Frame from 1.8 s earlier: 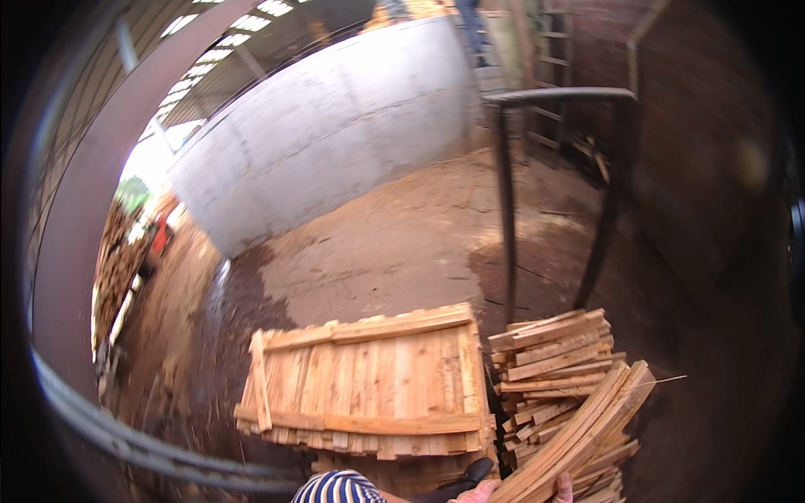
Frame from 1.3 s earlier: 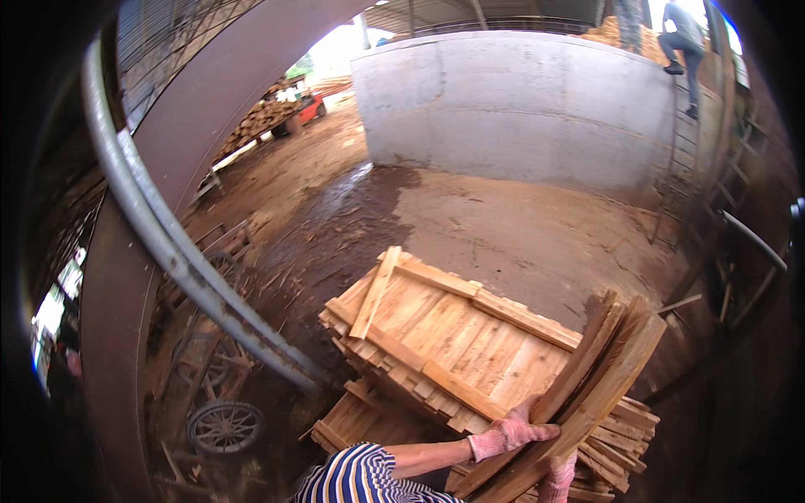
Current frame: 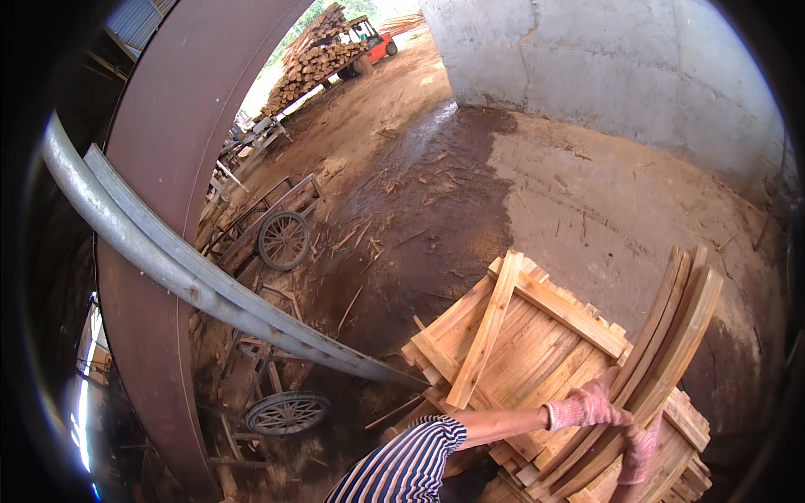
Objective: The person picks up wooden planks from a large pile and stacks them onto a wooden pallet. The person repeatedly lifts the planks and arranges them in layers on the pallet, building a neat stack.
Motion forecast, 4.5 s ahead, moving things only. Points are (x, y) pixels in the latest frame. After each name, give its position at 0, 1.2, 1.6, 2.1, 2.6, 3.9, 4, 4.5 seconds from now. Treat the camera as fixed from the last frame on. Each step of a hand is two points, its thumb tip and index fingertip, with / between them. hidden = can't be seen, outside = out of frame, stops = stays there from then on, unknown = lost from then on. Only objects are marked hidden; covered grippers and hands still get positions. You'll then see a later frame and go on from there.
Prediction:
bundle of wooden planks: (635, 377) (602, 414) (619, 401) (616, 397) (601, 402) (601, 402) (601, 402) (607, 411)
single wooden plank: (485, 329) (485, 329) (481, 320) (477, 311) (474, 303) (484, 292) (486, 299) (477, 308)
left hand: (625, 426)/(614, 369) (554, 374)/(528, 342) (520, 337)/(509, 308) (501, 333)/(507, 320) (471, 322)/(481, 310) (483, 295)/(479, 293) (486, 301)/(483, 300) (482, 300)/(482, 299)
right hand: (626, 426)/(655, 392) (590, 415)/(632, 411) (591, 421)/(629, 423) (592, 416)/(625, 410) (477, 327)/(511, 320) (475, 313)/(502, 312) (483, 322)/(512, 322) (609, 418)/(636, 418)

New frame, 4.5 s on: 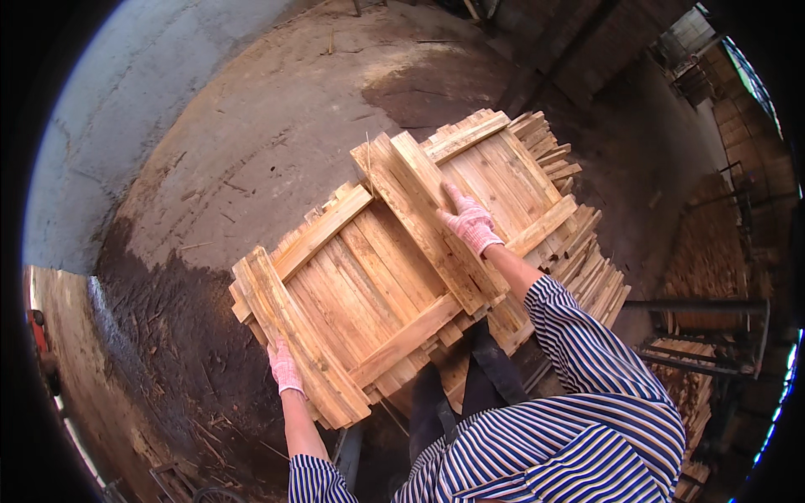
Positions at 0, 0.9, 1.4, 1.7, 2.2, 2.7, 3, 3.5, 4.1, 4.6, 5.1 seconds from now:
bundle of wooden planks: (430, 220) (416, 232) (352, 290) (343, 301) (311, 325) (329, 334) (312, 336) stops
single wooden plank: (284, 342) (280, 346) (283, 349) (293, 337) (272, 356) (291, 355) stops
left hand: (276, 336)/(276, 334) (276, 338)/(275, 335) (274, 334)/(273, 333) (275, 326)/(264, 324) (275, 339)/(283, 334) (276, 342)/(270, 335) (293, 321)/(264, 318) (568, 304)/(553, 305) (541, 248)/(527, 267) (551, 256)/(546, 266) (581, 257)/(573, 258)
right hand: (437, 216)/(446, 185) (315, 330)/(312, 287) (353, 303)/(355, 270) (348, 305)/(357, 268) (325, 326)/(329, 296) (325, 344)/(323, 308) (431, 375)/(418, 365) (581, 281)/(576, 280) (574, 252)/(580, 256) (565, 247)/(580, 257) (583, 253)/(581, 257)

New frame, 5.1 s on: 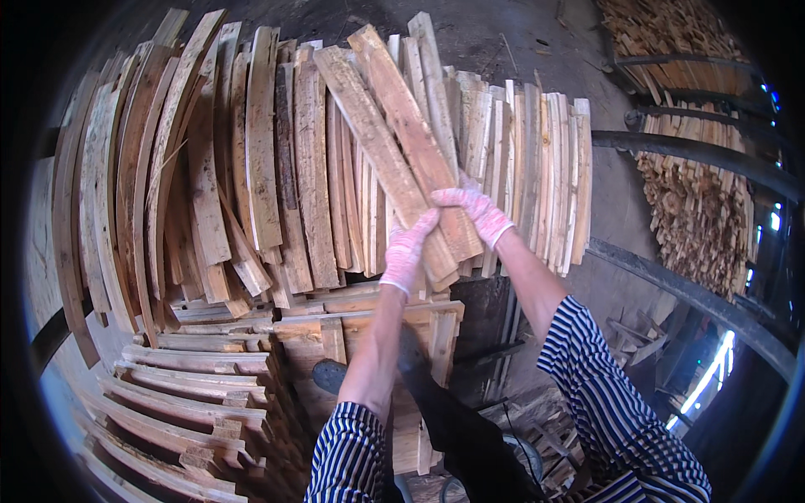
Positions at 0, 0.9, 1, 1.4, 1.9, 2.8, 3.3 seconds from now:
bundle of wooden planks: (402, 157) (431, 482) outside hidden hidden outside hidden
left hand: (436, 213)/(422, 206) outside/(400, 499) outside unknown
right hand: (434, 199)/(443, 171) (462, 460)/(434, 434) (433, 496)/(404, 450) unknown

